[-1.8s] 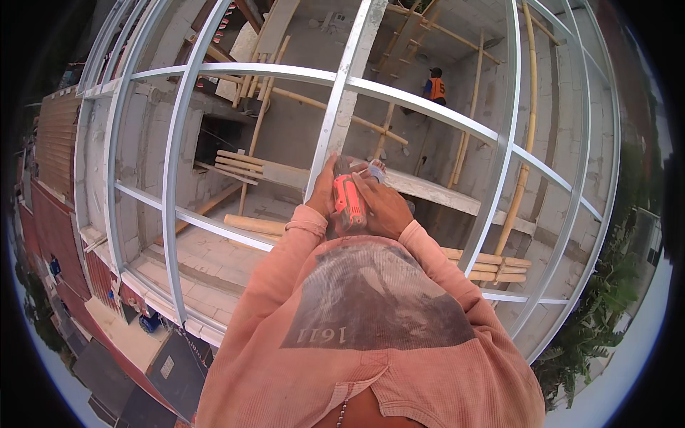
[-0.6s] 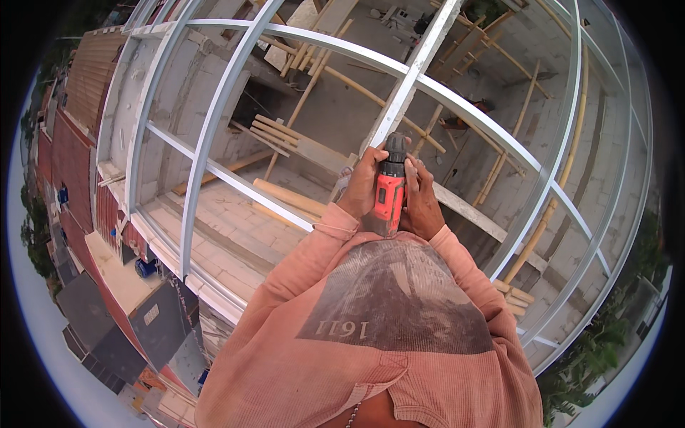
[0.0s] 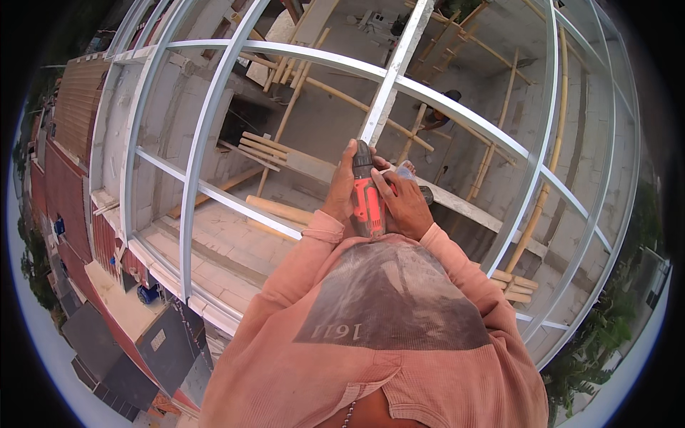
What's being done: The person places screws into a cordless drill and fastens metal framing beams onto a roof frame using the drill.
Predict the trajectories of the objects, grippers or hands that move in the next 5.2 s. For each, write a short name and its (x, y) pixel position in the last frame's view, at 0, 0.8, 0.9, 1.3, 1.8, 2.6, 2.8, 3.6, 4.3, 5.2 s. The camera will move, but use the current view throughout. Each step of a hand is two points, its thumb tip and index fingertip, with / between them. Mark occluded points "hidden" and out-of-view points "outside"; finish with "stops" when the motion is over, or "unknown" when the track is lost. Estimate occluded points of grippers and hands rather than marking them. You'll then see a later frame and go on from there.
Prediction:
red and black cordless drill: (367, 199) (357, 201) (358, 203) (358, 205) (351, 203) (354, 204) (351, 210) (335, 226) (359, 231) (337, 227)
left hand: (351, 142)/(375, 152) (327, 145)/(331, 158) (332, 144)/(334, 159) (332, 146)/(334, 162) (328, 165)/(332, 172) (327, 164)/(335, 168) (325, 173)/(334, 178) (296, 216)/(309, 206) (322, 234)/(331, 219) (319, 238)/(317, 229)
right hand: (382, 205)/(374, 172) (363, 216)/(360, 176) (366, 214)/(359, 177) (367, 213)/(356, 179) (362, 211)/(354, 179) (361, 216)/(352, 184) (360, 224)/(349, 189) (347, 227)/(318, 209) (359, 218)/(337, 224) (361, 144)/(332, 136)

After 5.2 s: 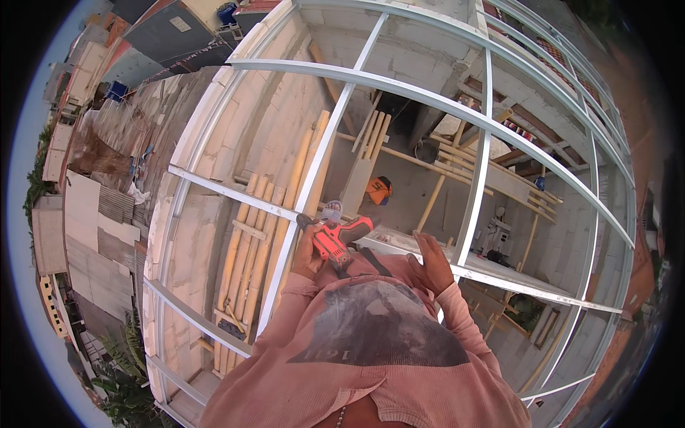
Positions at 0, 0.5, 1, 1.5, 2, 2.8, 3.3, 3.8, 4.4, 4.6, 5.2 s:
red and black cordless drill: (331, 241) (324, 246) (332, 244) (330, 248) (328, 247) (323, 240) (322, 243) (320, 246) (312, 251) (311, 248) (302, 247)
left hand: (319, 225)/(325, 221) (317, 231)/(313, 224) (333, 231)/(325, 220) (331, 232)/(324, 221) (329, 229)/(323, 222) (326, 227)/(322, 214) (325, 228)/(323, 220) (323, 231)/(318, 222) (315, 233)/(313, 227) (313, 233)/(310, 225) (301, 232)/(297, 225)

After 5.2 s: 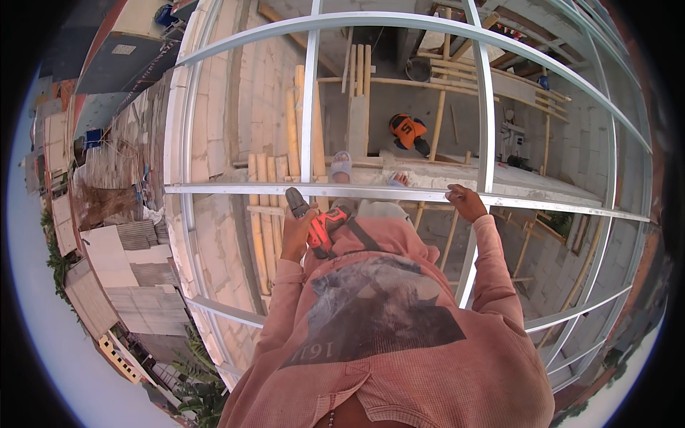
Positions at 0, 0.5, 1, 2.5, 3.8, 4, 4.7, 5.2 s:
red and black cordless drill: (319, 226) (317, 229) (313, 217) (372, 171) (477, 254) (484, 252) (490, 239) (487, 229)
left hand: (313, 211)/(307, 204) (313, 214)/(308, 208) (312, 199)/(306, 191) (390, 162)/(390, 150) (492, 256)/(493, 245) (499, 254)/(499, 242) (505, 240)/(505, 228) (502, 228)/(501, 224)
right hand: (447, 196)/(448, 189) (459, 189)/(456, 187) (469, 211)/(462, 209) (356, 301)/(353, 295) (382, 300)/(382, 294) (376, 286)/(374, 280) (398, 292)/(398, 286) (398, 284)/(394, 279)

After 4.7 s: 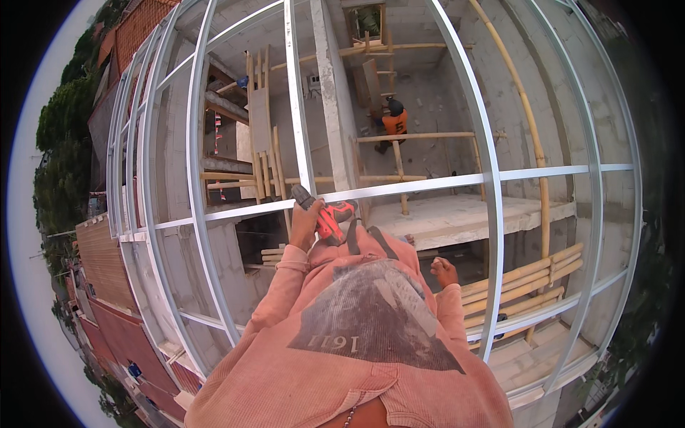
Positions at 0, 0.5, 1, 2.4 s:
red and black cordless drill: (327, 219) (321, 222) (322, 219) (310, 229)
left hand: (322, 202)/(316, 199) (315, 205)/(314, 205) (318, 204)/(315, 204) (305, 213)/(304, 215)
right hand: (435, 261)/(433, 259) (426, 264)/(425, 264) (424, 264)/(425, 262) (417, 180)/(409, 187)

